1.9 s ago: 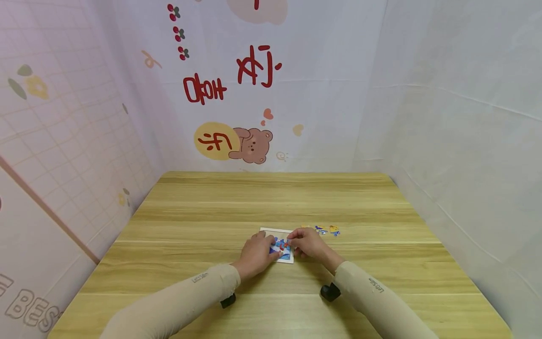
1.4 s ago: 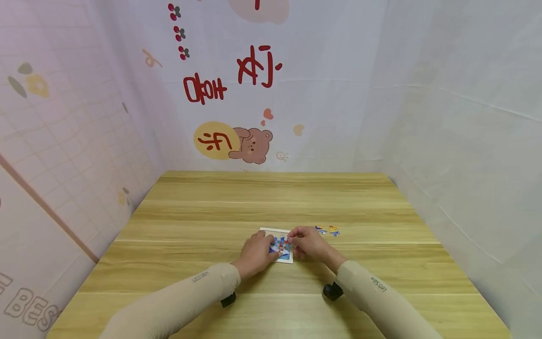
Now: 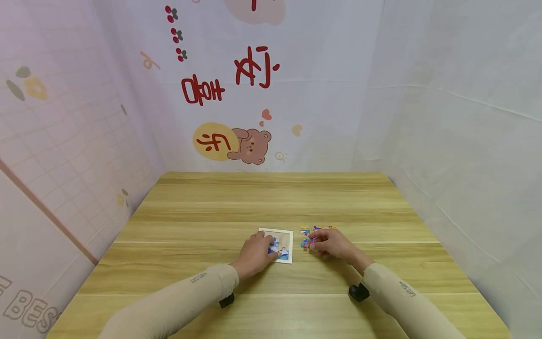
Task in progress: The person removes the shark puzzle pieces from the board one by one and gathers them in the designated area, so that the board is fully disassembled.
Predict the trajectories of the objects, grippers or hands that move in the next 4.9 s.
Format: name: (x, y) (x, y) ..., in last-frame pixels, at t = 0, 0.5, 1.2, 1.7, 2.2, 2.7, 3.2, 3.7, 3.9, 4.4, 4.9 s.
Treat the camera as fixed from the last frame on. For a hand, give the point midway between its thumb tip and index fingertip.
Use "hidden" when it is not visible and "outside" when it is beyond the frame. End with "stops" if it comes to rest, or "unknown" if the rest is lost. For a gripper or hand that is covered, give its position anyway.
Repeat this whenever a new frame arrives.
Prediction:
left hand: (276, 253) (275, 254) (275, 253) (275, 253) (276, 253) (272, 251) (262, 252) stops
right hand: (309, 245) (308, 244) (308, 244) (309, 245) (309, 244) (298, 240) (280, 242) (273, 245) stops

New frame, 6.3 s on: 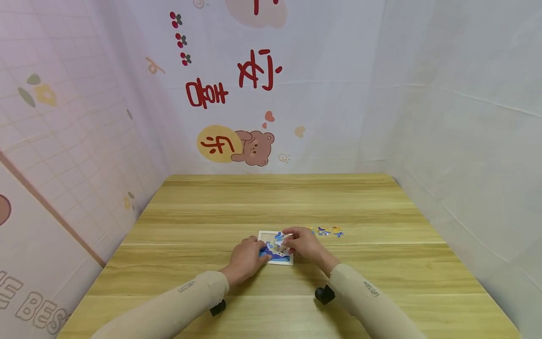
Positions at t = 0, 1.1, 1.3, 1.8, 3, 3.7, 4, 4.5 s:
light blue and white puzzle piece: (280, 238) (315, 234) (322, 238) (326, 243) stops
right hand: (283, 241) (321, 235) (325, 239) (330, 244) stops

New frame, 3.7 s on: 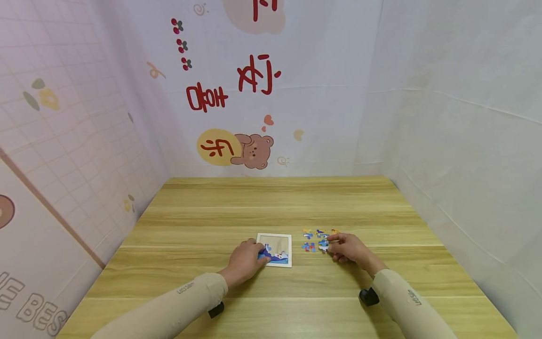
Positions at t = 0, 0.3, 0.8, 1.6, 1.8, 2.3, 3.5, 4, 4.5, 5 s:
right hand: (329, 247) (328, 247) (327, 247) (286, 242) (277, 242) (271, 247) (268, 250) (268, 248) (270, 246) (273, 242)

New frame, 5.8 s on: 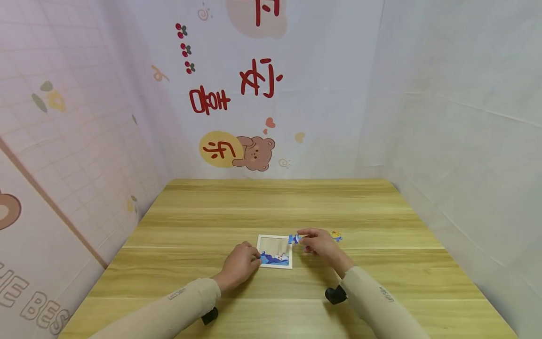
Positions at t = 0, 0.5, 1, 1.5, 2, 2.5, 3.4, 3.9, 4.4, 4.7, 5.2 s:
blue puzzle piece with white patch: (294, 239) (314, 240) (334, 242) (339, 247) stops
left hand: (260, 263) (260, 264) (260, 264) (260, 265) (260, 264) (260, 264) (260, 263) (270, 261) stops
right hand: (299, 239) (320, 239) (340, 243) (345, 249) (345, 249) (346, 249) (324, 244) (294, 254) (285, 257) stops

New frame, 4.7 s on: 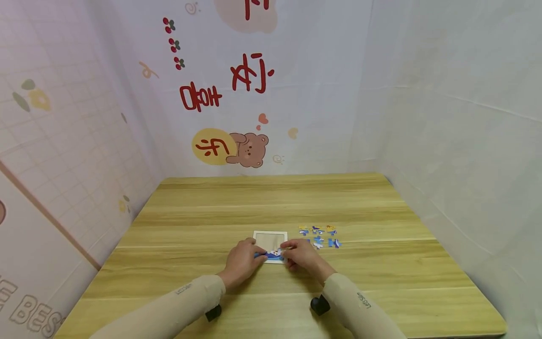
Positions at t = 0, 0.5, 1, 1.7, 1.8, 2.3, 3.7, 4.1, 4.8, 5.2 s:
white and blue corner puzzle piece: (278, 255) (277, 255) (277, 253) (277, 252) (278, 252) (287, 251) (307, 257) (307, 258) hidden hidden
right hand: (280, 254) (279, 255) (278, 254) (279, 253) (280, 253) (288, 251) (310, 258) (311, 257) (291, 253) (272, 255)

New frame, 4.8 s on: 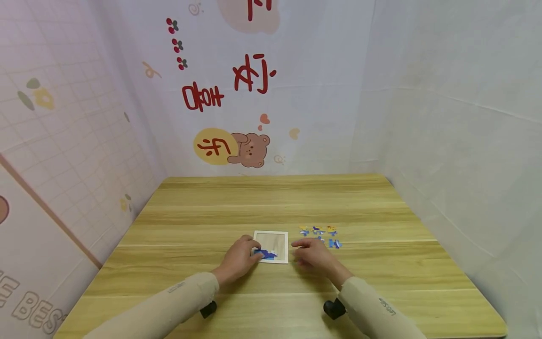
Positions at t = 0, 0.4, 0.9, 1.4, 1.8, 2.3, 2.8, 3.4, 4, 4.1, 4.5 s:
dark blue puzzle piece: (270, 255) (270, 255) (268, 254) (267, 254) (266, 253) (265, 252) (267, 253) (274, 248) (282, 246) (285, 245) (297, 243)
right hand: (292, 252) (273, 255) (272, 257) (271, 256) (271, 254) (270, 253) (272, 253) (279, 248) (288, 245) (291, 244) (304, 242)

